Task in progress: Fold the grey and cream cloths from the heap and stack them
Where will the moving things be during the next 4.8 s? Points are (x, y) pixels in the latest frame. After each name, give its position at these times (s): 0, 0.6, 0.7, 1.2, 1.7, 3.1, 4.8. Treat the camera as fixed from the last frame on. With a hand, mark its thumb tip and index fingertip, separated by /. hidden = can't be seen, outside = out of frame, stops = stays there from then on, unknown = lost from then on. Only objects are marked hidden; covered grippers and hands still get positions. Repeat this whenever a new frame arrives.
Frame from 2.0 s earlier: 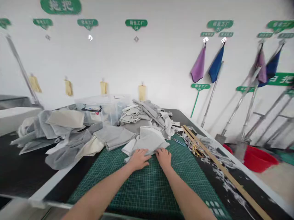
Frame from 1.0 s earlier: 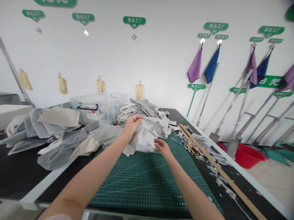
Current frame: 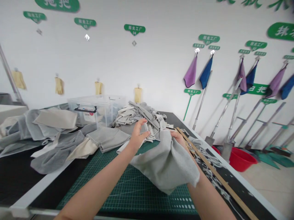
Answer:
light grey cloth: (155, 159) (157, 165) (154, 163) (148, 143) (146, 139) (150, 182) (146, 175)
left hand: (149, 133)/(148, 124) (151, 140)/(150, 142) (149, 135)/(149, 137) (145, 121)/(146, 120) (135, 112)/(135, 110) (148, 164)/(149, 159) (132, 139)/(131, 139)

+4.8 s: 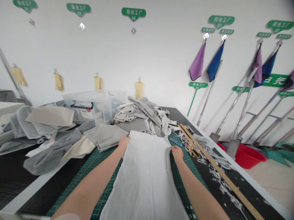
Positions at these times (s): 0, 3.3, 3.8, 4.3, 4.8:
light grey cloth: (145, 177) (143, 190) (146, 192) (145, 182) (144, 175)
left hand: (131, 138)/(130, 138) outside (118, 170)/(119, 168) unknown
right hand: (171, 149)/(173, 148) outside (184, 179)/(178, 181) unknown

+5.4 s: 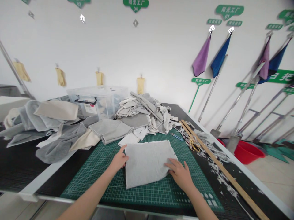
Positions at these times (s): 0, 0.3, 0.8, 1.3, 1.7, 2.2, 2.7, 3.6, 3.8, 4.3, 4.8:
light grey cloth: (148, 163) (152, 162) (154, 158) (154, 158) (152, 163) (154, 172) (155, 162) (154, 166) stops
left hand: (127, 158)/(128, 147) (131, 163)/(137, 160) (133, 166)/(135, 167) (133, 174)/(139, 171) (133, 184)/(136, 183) (137, 198)/(137, 198) (142, 149)/(142, 149) (141, 158)/(142, 157) stops
right hand: (173, 171)/(165, 164) (159, 185)/(150, 169) (154, 178)/(146, 173) (164, 175)/(161, 172) (168, 178)/(166, 178) (179, 194)/(177, 194) (173, 157)/(169, 157) (168, 154)/(161, 152) (168, 154)/(162, 152) (175, 156)/(170, 156) (171, 155)/(172, 153)

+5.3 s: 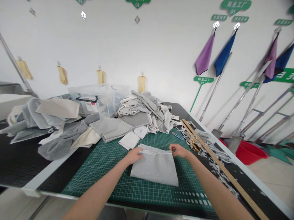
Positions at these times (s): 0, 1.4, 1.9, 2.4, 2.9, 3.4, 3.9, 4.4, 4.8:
folded grey cloth: (111, 128) (111, 128) (110, 126) (110, 124) (77, 93) (59, 128) stops
cream cloth: (87, 138) (87, 138) (87, 138) (87, 138) (87, 138) (95, 131) (86, 128) (84, 130) (81, 132)
crumpled blue-grey cloth: (62, 142) (62, 142) (62, 142) (62, 142) (62, 142) (53, 149) (45, 148) (43, 149) (43, 149)
left hand: (142, 156)/(143, 154) (142, 149)/(142, 148) (122, 136)/(124, 133) (113, 127)/(111, 127) (68, 95)/(63, 91) (97, 135)/(96, 129) (88, 135)/(91, 131) unknown
right hand: (173, 156)/(172, 152) (172, 150)/(173, 153) (169, 153)/(171, 155) (169, 152)/(170, 155) (168, 152)/(170, 155) (168, 152)/(170, 155) (168, 152)/(170, 155) (168, 151)/(168, 147) (168, 153)/(169, 153)

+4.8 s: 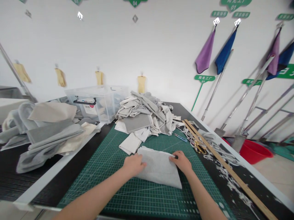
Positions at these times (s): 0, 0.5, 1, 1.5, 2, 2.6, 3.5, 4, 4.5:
light grey cloth: (158, 167) (152, 183) (142, 184) (112, 158) (93, 141) (93, 137) stops
left hand: (144, 161)/(141, 156) (141, 152)/(147, 142) (139, 173)/(140, 166) unknown
right hand: (171, 157)/(172, 157) (167, 177)/(170, 182) (154, 196)/(155, 194) (158, 184)/(160, 190) stops

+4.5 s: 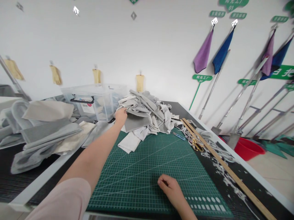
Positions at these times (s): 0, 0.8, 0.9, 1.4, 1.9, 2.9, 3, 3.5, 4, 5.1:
dark grey hemmed cloth: (136, 117) (142, 139) (144, 149) (155, 145) (156, 169) (161, 190) (160, 190) (160, 182) (155, 183) (169, 135)
left hand: (125, 112)/(126, 109) (145, 87)/(150, 87) (150, 90)/(154, 92) (150, 101)/(152, 101) (147, 123)/(150, 121) (162, 147)/(167, 147) (161, 145)/(165, 146) (161, 135)/(161, 136) (155, 124)/(151, 125) (109, 139)/(115, 135)
right hand: (159, 180)/(160, 187) (165, 168)/(176, 145) (156, 171)/(178, 142) (185, 154)/(185, 150) (194, 156)/(192, 148) (183, 159)/(185, 158) (181, 158)/(183, 158) (172, 146)/(171, 146) (169, 167)/(167, 166) (230, 156)/(226, 152)

